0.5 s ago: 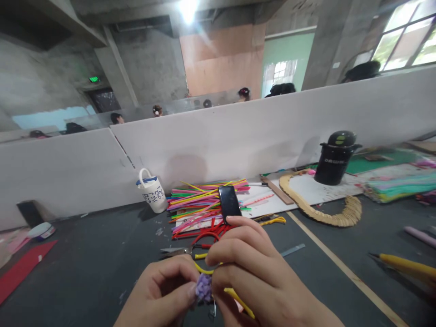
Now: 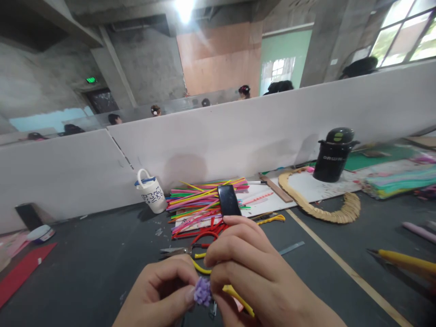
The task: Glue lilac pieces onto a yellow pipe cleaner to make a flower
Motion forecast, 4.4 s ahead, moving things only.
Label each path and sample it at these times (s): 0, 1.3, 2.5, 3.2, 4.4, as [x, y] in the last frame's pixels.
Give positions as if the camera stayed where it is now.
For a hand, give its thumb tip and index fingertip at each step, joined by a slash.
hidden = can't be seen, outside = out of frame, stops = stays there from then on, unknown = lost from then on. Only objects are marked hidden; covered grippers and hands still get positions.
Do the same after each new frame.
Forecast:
lilac flower on yellow pipe cleaner: [202, 292] [196, 289] [198, 283] [188, 287] [187, 288]
left hand: [203, 288]/[203, 303] [199, 285]/[194, 291] [205, 283]/[199, 289] [187, 279]/[187, 289] [183, 281]/[185, 291]
right hand: [218, 272]/[213, 297] [215, 279]/[202, 301] [214, 267]/[210, 292] [226, 271]/[207, 283] [200, 281]/[204, 295]

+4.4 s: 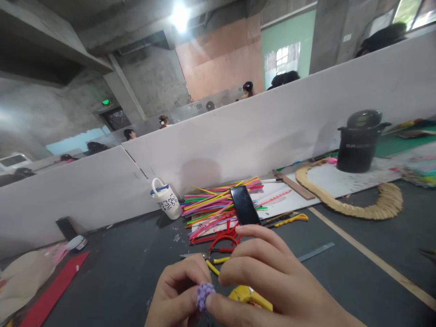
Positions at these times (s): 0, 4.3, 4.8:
lilac flower on yellow pipe cleaner: [205, 296] [207, 270] [196, 258]
right hand: [217, 289]/[222, 304] [230, 270]/[222, 277] [240, 260]/[229, 277]

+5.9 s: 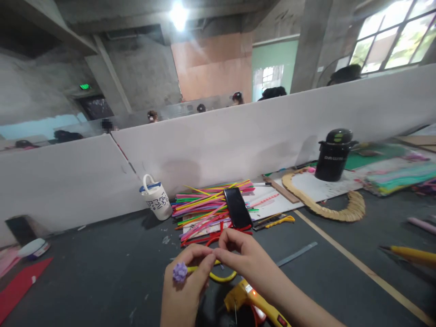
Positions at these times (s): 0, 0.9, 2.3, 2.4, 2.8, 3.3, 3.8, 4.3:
lilac flower on yellow pipe cleaner: [181, 272] [185, 236] [199, 242] [198, 240] [193, 240] [205, 254] [205, 258] [203, 263]
left hand: [216, 252]/[214, 260] [201, 240]/[203, 256] [213, 258]/[209, 263] [211, 255]/[207, 259] [208, 255]/[202, 250] [213, 270]/[209, 257] [218, 271]/[216, 257] [220, 282]/[215, 263]
right hand: [214, 253]/[224, 255] [195, 280]/[203, 279] [198, 260]/[190, 261] [198, 265]/[190, 270] [207, 287]/[212, 280] [216, 293]/[216, 299] [218, 297]/[223, 304] [217, 299]/[223, 310]

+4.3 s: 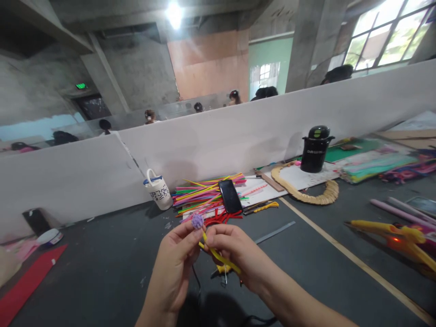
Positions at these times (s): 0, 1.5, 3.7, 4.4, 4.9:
lilac flower on yellow pipe cleaner: [198, 223] [199, 233] [208, 240] [196, 216] [191, 223]
left hand: [208, 230]/[206, 223] [202, 237]/[201, 237] [209, 247]/[211, 243] [202, 221]/[201, 225] [201, 232]/[199, 236]
right hand: [207, 244]/[211, 250] [204, 242]/[209, 241] [205, 250]/[206, 241] [197, 231]/[194, 233] [195, 249]/[194, 258]

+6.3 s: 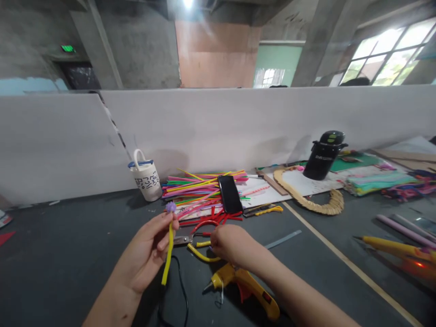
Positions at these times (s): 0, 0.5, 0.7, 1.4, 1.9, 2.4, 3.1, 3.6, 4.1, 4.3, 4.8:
lilac flower on yellow pipe cleaner: [170, 209] [187, 218] [190, 222] [198, 226] [202, 231] [202, 232] [198, 235] [206, 251] [198, 231] [196, 226] [174, 236]
left hand: [172, 216]/[174, 217] [191, 226]/[192, 229] [199, 232]/[199, 228] [208, 234]/[209, 228] [208, 240]/[212, 240] [208, 241]/[211, 246] [204, 242]/[203, 242] unknown
right hand: [208, 246]/[207, 238] [202, 237]/[204, 241] [208, 232]/[212, 238] [211, 236]/[208, 235] [209, 234]/[210, 237] [211, 231]/[210, 235] [221, 242]/[217, 245] [221, 261]/[211, 267] [227, 253]/[217, 263] [224, 230]/[223, 238] [249, 286]/[251, 285]

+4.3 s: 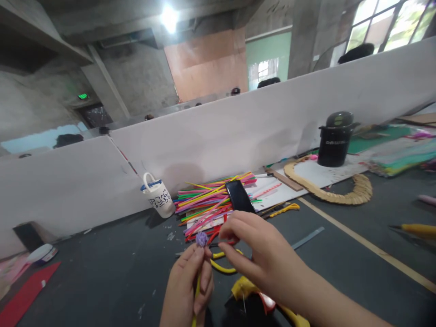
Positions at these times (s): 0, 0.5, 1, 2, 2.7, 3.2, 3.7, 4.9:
lilac flower on yellow pipe cleaner: [202, 241] [185, 252] [208, 284] [214, 291] [227, 299] [213, 288] [201, 284] [203, 284]
yellow hot glue gun: [251, 289] [259, 280] [269, 258] [258, 270] [247, 273] [277, 275] outside outside
left hand: [203, 243]/[212, 259] [192, 259]/[194, 266] [214, 291]/[218, 304] [221, 299]/[227, 307] [232, 309]/[237, 316] [216, 300]/[222, 311] [202, 293]/[207, 294] [203, 293]/[207, 302]
right hand: [227, 242]/[226, 250] [272, 297]/[273, 295] [259, 287]/[253, 287] [239, 292]/[239, 281] [226, 304]/[230, 300] [244, 289]/[241, 284] outside outside

